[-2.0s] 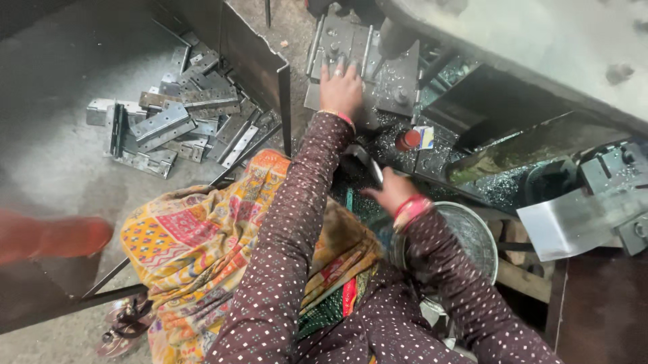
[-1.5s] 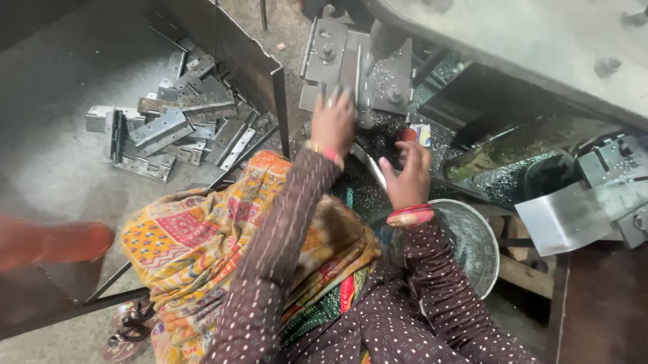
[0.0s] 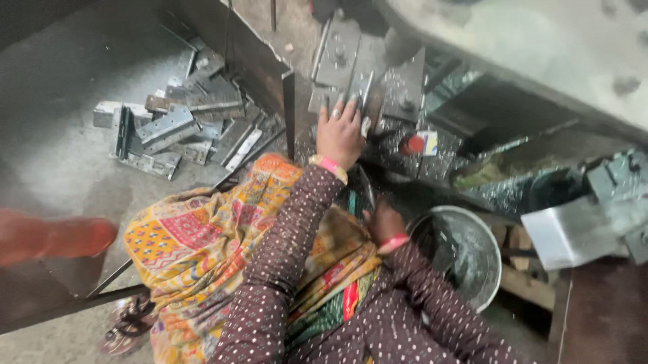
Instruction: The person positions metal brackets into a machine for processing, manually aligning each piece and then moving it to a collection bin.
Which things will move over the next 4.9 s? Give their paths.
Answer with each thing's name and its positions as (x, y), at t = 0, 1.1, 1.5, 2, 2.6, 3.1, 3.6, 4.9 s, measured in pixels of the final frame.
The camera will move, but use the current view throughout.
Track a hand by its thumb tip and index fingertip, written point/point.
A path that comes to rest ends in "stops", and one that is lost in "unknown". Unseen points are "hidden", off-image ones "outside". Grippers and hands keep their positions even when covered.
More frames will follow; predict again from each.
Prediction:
steel hinge: (364, 99) (361, 73) (363, 53) (370, 53) (370, 53) (370, 53) (370, 53) hidden
steel hinge: hidden hidden hidden (195, 72) (195, 74) (344, 103) (362, 95) (360, 84)
bent metal lever handle: (367, 188) (365, 188) (364, 186) (367, 179) (369, 179) (375, 186) (370, 186) (369, 175)
left hand: (356, 127)/(354, 107) (356, 110)/(356, 99) (358, 91)/(358, 87) (219, 98)/(217, 69) (203, 96)/(197, 76) (362, 135)/(341, 104) (371, 109)/(357, 94) (359, 109)/(353, 94)
right hand: (361, 211)/(376, 200) (361, 211)/(379, 198) (360, 211)/(375, 203) (369, 196)/(382, 178) (369, 197)/(380, 179) (369, 201)/(384, 180) (364, 207)/(383, 194) (365, 206)/(385, 188)

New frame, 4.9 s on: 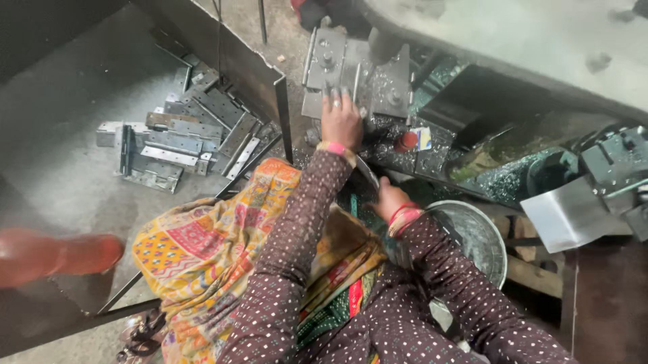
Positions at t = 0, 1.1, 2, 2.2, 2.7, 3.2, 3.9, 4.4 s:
steel hinge: (354, 87) (353, 83) (357, 75) (358, 66) (359, 67) (359, 125) (350, 106) (355, 99)
bent metal lever handle: (369, 174) (365, 182) (364, 187) (371, 173) (374, 176) (369, 168) (373, 171) (364, 184)
left hand: (354, 110)/(348, 97) (353, 109)/(345, 97) (354, 105)/(350, 96) (354, 96)/(351, 89) (353, 97)/(352, 89) (356, 128)/(357, 121) (355, 131)/(344, 108) (350, 124)/(347, 108)
right hand: (367, 204)/(385, 186) (364, 207)/(379, 194) (359, 211)/(375, 197) (368, 200)/(385, 185) (370, 193)/(387, 179) (375, 176)/(394, 156) (372, 182)/(383, 164) (363, 210)/(377, 193)

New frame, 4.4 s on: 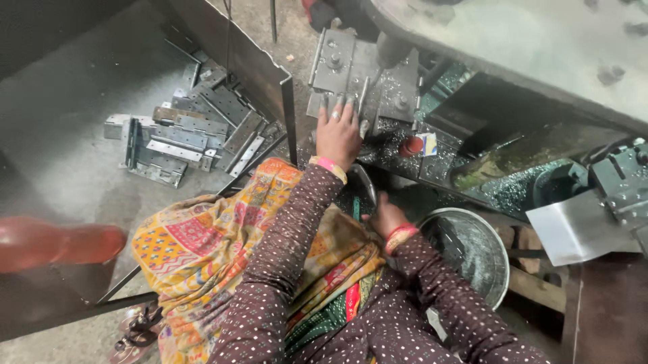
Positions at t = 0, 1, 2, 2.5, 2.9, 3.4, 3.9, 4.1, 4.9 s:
steel hinge: (361, 101) (357, 89) (362, 61) stops
steel hinge: hidden hidden hidden hidden (160, 144) (170, 112) (357, 117) (359, 113) (359, 106)
left hand: (355, 126)/(353, 109) (353, 117)/(350, 106) (359, 97)/(360, 88) (213, 132)/(192, 118) (200, 154)/(170, 135) (176, 126)/(177, 113) (364, 146)/(369, 121) (353, 149)/(349, 133) (355, 134)/(351, 122)
right hand: (366, 213)/(381, 196) (363, 215)/(380, 199) (366, 210)/(383, 201) (375, 190)/(389, 168) (377, 191)/(389, 171) (376, 188)/(388, 169) (378, 188)/(390, 171) (374, 189)/(387, 171) (366, 209)/(386, 192)

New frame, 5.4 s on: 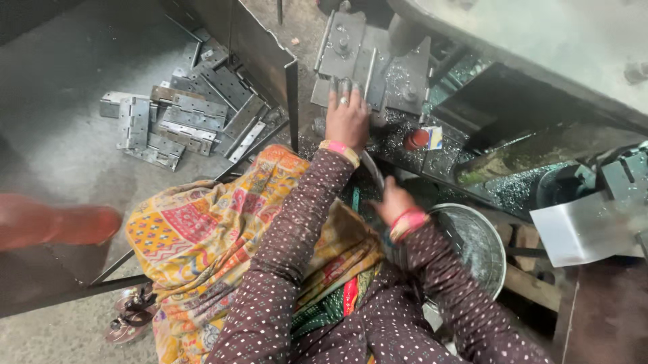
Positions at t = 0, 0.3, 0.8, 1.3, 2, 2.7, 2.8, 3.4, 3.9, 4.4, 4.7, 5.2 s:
steel hinge: (369, 75) (371, 60) (377, 42) (370, 102) (354, 88) (364, 87) (365, 87) (366, 71) (368, 61) (372, 46) (374, 50) (367, 49)
bent metal lever handle: (374, 173) (369, 181) (370, 179) (378, 155) (369, 162) (370, 159) (371, 171) (368, 179) (368, 176) (372, 172) (376, 173) (367, 165)
left hand: (361, 107)/(357, 95) (365, 95)/(362, 85) (366, 74)/(364, 65) (363, 136)/(362, 119) (370, 109)/(366, 96) (359, 110)/(356, 92) (360, 108)/(357, 88) (366, 93)/(358, 74) (367, 90)/(361, 75) (368, 75)/(366, 67) (354, 90)/(357, 81) (199, 126)/(159, 101)
right hand: (368, 201)/(388, 185) (362, 206)/(381, 193) (365, 200)/(387, 184) (385, 162)/(407, 140) (385, 171)/(404, 150) (379, 172)/(396, 153) (369, 193)/(386, 169) (362, 203)/(382, 182) (362, 203)/(385, 183) (366, 201)/(389, 184) (371, 199)/(391, 185) (378, 177)/(392, 157)

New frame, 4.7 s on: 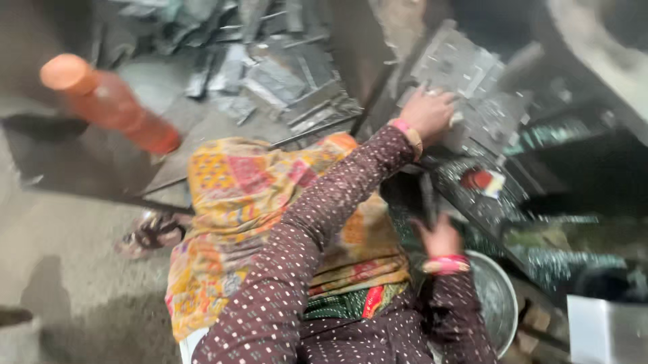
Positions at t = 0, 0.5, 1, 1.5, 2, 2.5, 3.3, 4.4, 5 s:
steel hinge: hidden (252, 67) (266, 65) (330, 66) (424, 107) (462, 91) (447, 121) (454, 95) (456, 95)
bent metal lever handle: (428, 197) (430, 185) (429, 184) (431, 180) (435, 180) (435, 180) (435, 187) (418, 195) (417, 196)
left hand: (444, 111)/(449, 103) (281, 95)/(256, 61) (280, 79)/(276, 61) (326, 80)/(343, 62) (406, 140)/(422, 130) (423, 143)/(435, 133) (425, 153)/(438, 133) (439, 122)/(440, 109) (438, 129)/(436, 120)
right hand: (414, 220)/(438, 215) (438, 201)/(459, 186) (439, 200)/(457, 186) (435, 194)/(454, 183) (437, 195)/(454, 184) (437, 196)/(455, 185) (433, 195)/(450, 185) (407, 213)/(430, 205) (401, 216)/(422, 211)

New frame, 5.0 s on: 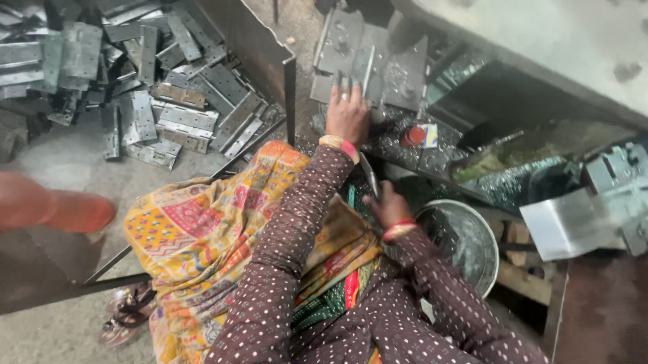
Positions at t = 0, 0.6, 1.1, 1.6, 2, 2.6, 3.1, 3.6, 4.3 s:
steel hinge: (367, 73) (366, 80) (370, 67) (374, 51) (372, 116) (360, 94) (368, 89) (368, 81) (367, 76)
bent metal lever handle: (370, 178) (369, 179) (370, 176) (371, 183) (386, 170) (376, 162) (374, 162) (374, 168) (371, 177)
left hand: (362, 111)/(358, 102) (361, 114)/(358, 103) (366, 97)/(363, 91) (366, 81)/(367, 78) (364, 136)/(364, 121) (358, 105)/(354, 87) (367, 112)/(361, 94) (367, 108)/(360, 95) (366, 104)/(359, 96)
right hand: (362, 202)/(380, 190) (366, 206)/(386, 190) (366, 206)/(386, 189) (365, 207)/(387, 185) (392, 167)/(417, 147) (387, 169)/(407, 149) (384, 174)/(400, 155) (370, 199)/(390, 178) (366, 199)/(384, 187)

